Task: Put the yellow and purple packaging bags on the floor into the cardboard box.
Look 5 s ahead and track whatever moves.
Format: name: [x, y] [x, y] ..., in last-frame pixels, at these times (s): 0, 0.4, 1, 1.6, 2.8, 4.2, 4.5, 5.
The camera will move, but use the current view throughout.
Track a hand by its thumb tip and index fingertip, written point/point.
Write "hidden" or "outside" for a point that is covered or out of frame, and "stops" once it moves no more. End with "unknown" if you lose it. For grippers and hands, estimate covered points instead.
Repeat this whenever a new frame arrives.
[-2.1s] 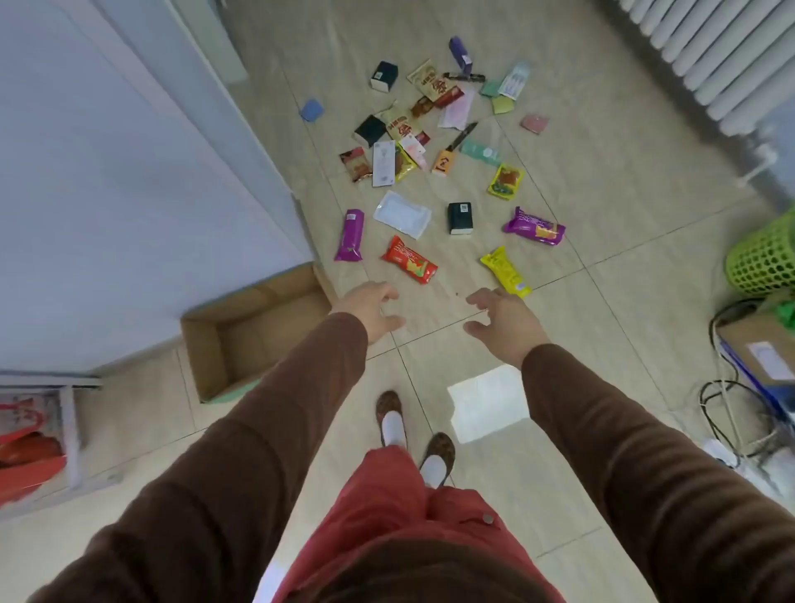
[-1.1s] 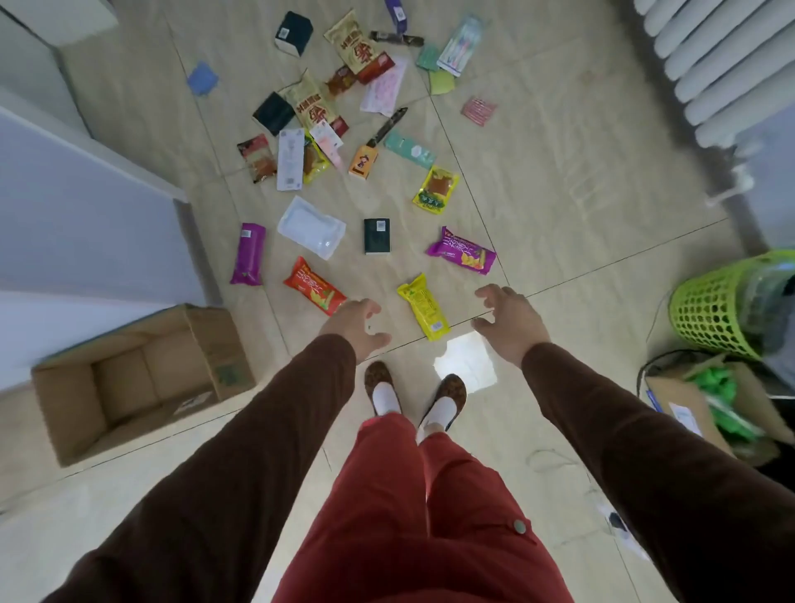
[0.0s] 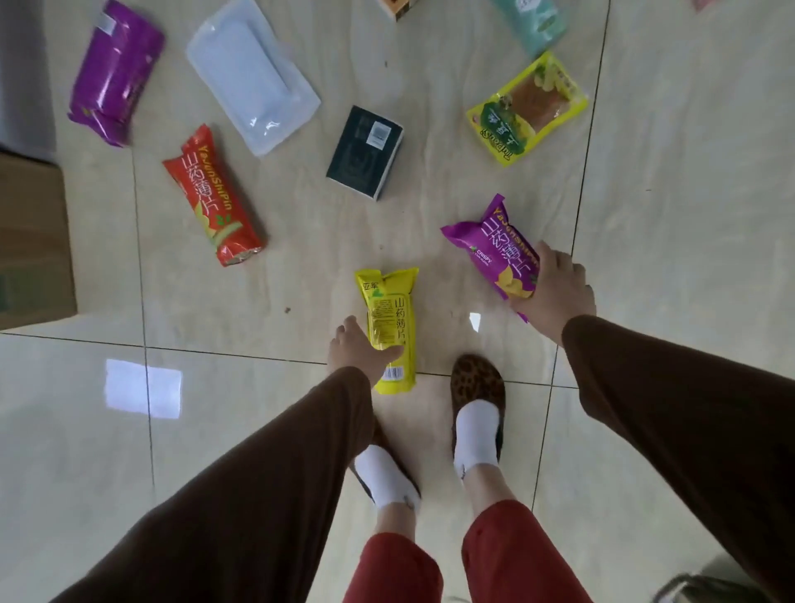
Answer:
yellow snack bag: [390, 326] [398, 320] [401, 173] [399, 157] [134, 396] outside outside outside
purple snack bag: [499, 254] [492, 248] [506, 134] [502, 128] [267, 297] outside outside outside
small dark green box: [365, 152] [365, 152] [365, 152] [363, 128] [37, 411] outside outside outside
flat yellow-green snack packet: [527, 108] [527, 108] [527, 108] [520, 119] [223, 347] outside outside outside
left hand: [402, 346]/[353, 321] [414, 336]/[376, 313] [418, 189]/[375, 181] [413, 152]/[393, 143] [13, 476]/[35, 432] outside outside outside
right hand: [502, 301]/[540, 249] [489, 285]/[522, 237] [504, 164]/[535, 124] [487, 143]/[507, 97] [83, 416]/[201, 332] outside outside outside

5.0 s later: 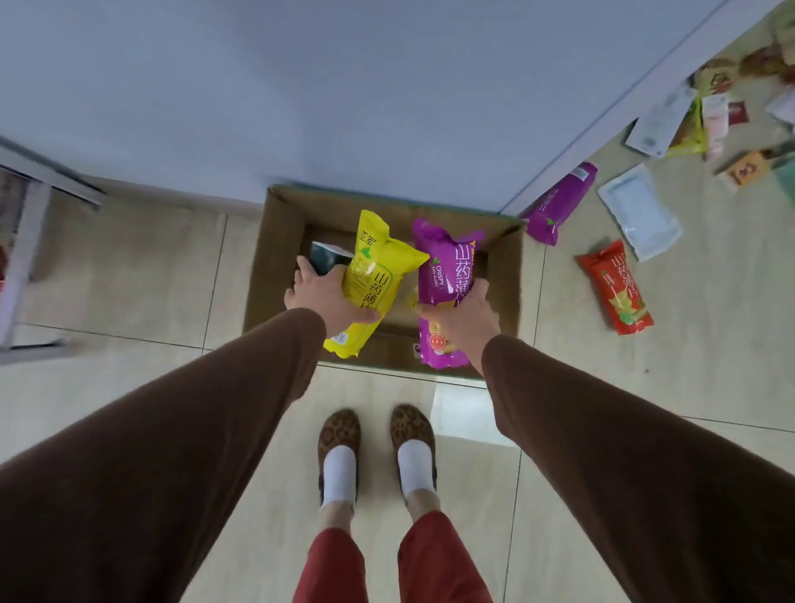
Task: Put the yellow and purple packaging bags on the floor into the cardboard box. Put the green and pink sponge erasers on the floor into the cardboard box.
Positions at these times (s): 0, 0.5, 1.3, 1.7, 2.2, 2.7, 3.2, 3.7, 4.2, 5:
yellow snack bag: [371, 283] [403, 279] stops
small dark green box: [328, 257] [379, 246] stops
flat yellow-green snack packet: [448, 319] [468, 283] stops
left hand: [381, 316]/[348, 276] [380, 325]/[381, 280] [728, 416]/[729, 379] outside outside outside outside outside outside outside
right hand: [414, 305]/[462, 293] [449, 321]/[459, 284] [794, 450]/outside outside outside outside outside outside outside outside

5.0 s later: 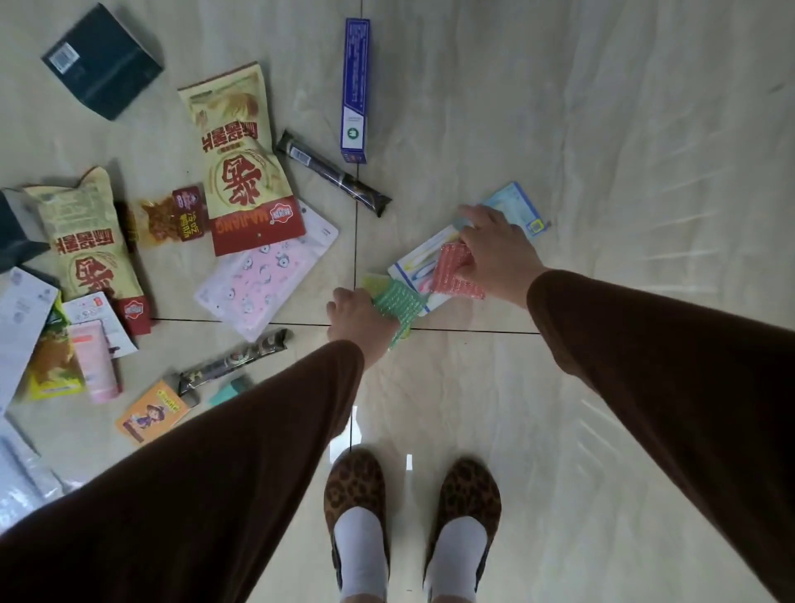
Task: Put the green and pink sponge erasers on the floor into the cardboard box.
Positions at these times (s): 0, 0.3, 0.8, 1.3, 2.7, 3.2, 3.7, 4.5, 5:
green sponge: [399, 307] [401, 304] [351, 338] [116, 542] outside outside outside outside outside
yellow sponge: [375, 287] [372, 286] [319, 320] [43, 529] outside outside outside outside outside
pink sponge: [460, 270] [459, 282] [472, 306] [300, 426] outside outside outside outside outside
toothbrush multipack: [467, 249] [475, 256] [483, 301] [298, 431] outside outside outside outside outside
left hand: [391, 318]/[367, 306] [404, 318]/[359, 288] [348, 355]/[324, 332] outside outside outside outside outside outside
right hand: [461, 272]/[465, 240] [458, 288]/[463, 227] [462, 315]/[480, 304] [178, 565]/[221, 497] outside outside outside outside outside

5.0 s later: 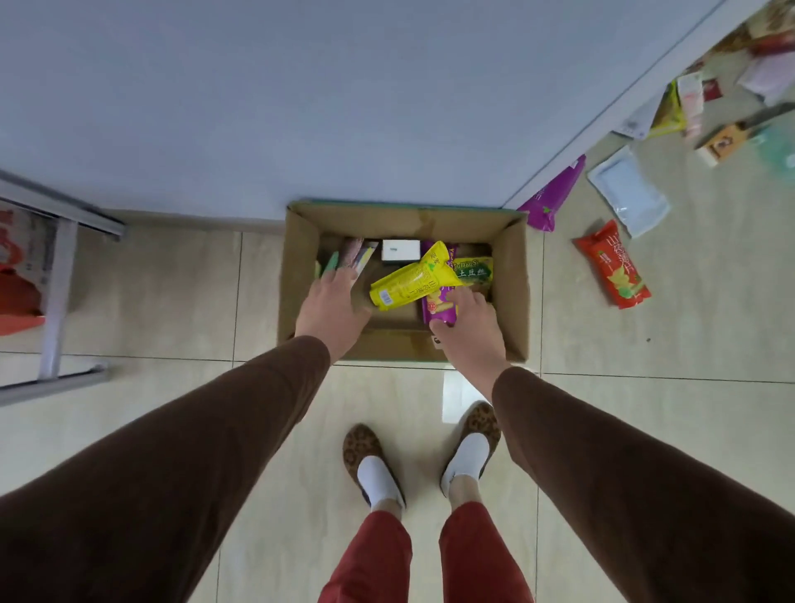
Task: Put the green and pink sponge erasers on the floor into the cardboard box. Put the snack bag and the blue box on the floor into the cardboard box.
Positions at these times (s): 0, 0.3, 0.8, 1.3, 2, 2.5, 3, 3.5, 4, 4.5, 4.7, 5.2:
small brown snack packet: [731, 36] [731, 36] [731, 36] [731, 36] [731, 36] [731, 36] [731, 36] [731, 36] [725, 42] outside [762, 14] [768, 9]
black stick sachet: outside outside outside outside outside outside outside outside [792, 16] outside outside outside
left hand: [366, 310]/[354, 278] [451, 315]/[445, 280] [673, 355]/[669, 313] outside outside outside outside outside/[773, 10] [729, 48]/[716, 32] outside [775, 14]/[739, 4] [781, 4]/[760, 11]
right hand: [436, 321]/[446, 300] [535, 342]/[546, 315] [759, 379]/[769, 349] outside outside outside outside outside outside outside outside outside

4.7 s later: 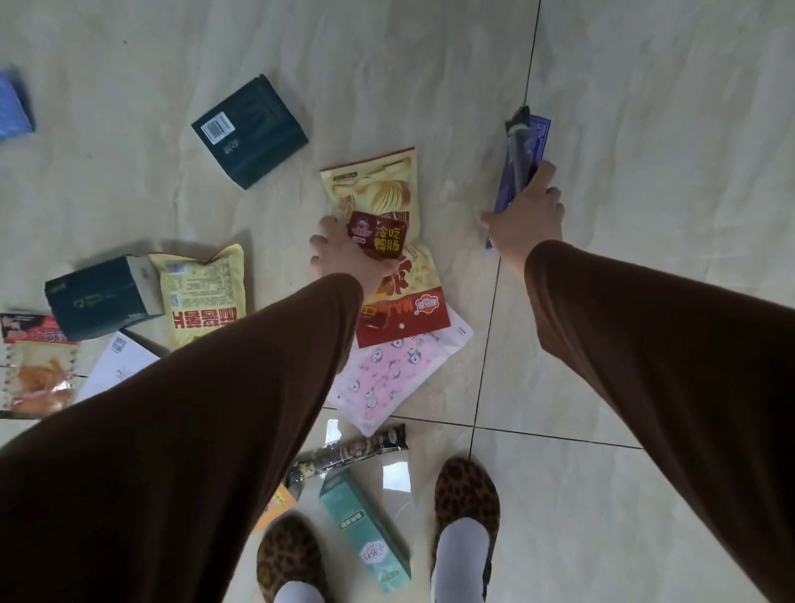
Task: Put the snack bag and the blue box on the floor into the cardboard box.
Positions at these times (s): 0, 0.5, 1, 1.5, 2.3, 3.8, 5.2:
beige and red chip bag: [385, 246] [334, 261] [277, 403] [333, 466] [393, 477] outside outside
small brown snack packet: [376, 255] [328, 280] [265, 415] [315, 473] [384, 482] outside hidden
long blue box: [519, 178] [477, 266] [381, 336] [419, 304] [506, 347] outside outside
black stick sachet: [519, 162] [503, 276] [398, 346] [433, 312] [527, 370] hidden hidden
pink patterned flat packet: [395, 369] [395, 369] [392, 341] [413, 323] [497, 367] outside outside
left hand: [396, 261]/[338, 229] [345, 279]/[328, 273] [278, 419]/[278, 409] [327, 482]/[326, 465] [369, 466]/[372, 457] outside unknown
right hand: [483, 214]/[538, 170] [459, 302]/[472, 293] [354, 345]/[380, 359] [392, 328]/[413, 330] [485, 379]/[510, 371] outside unknown

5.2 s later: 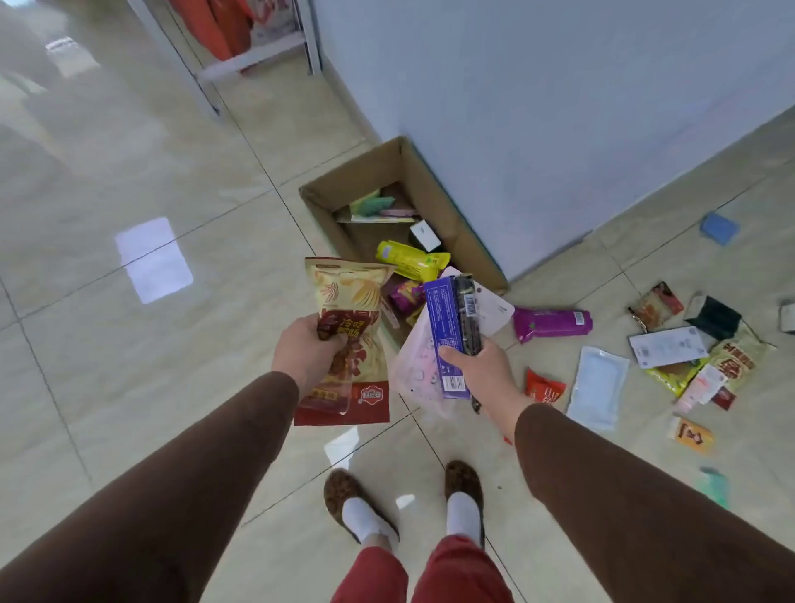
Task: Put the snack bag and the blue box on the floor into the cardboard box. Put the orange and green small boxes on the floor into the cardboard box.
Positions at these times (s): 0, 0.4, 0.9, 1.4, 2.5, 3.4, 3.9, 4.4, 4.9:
beige and red chip bag: [347, 341] [351, 274] [378, 231] [397, 220] [397, 220] [397, 220] hidden hidden hidden
small brown snack packet: [342, 342] [344, 246] [371, 196] hidden hidden hidden hidden hidden hidden
long blue box: [448, 337] [435, 302] [427, 274] [387, 252] [387, 252] [387, 252] [387, 252] hidden hidden
black stick sachet: [471, 333] [451, 278] [438, 238] [391, 247] hidden hidden hidden hidden hidden
pink patterned flat packet: [447, 342] [435, 305] [427, 279] [423, 269] [423, 269] [423, 269] [423, 269] hidden hidden
left hand: [346, 330]/[341, 327] [350, 238]/[347, 238] [373, 192]/[371, 191] [372, 207]/[386, 196] [515, 504]/[541, 489] [757, 591]/[766, 567] outside [759, 489]/[757, 463] [695, 446]/[696, 425]
right hand: [440, 346]/[453, 338] [422, 281]/[437, 282] [409, 241]/[423, 246] [409, 255]/[422, 260] [525, 579]/[554, 577] outside outside [792, 532]/outside [707, 505]/[724, 500]

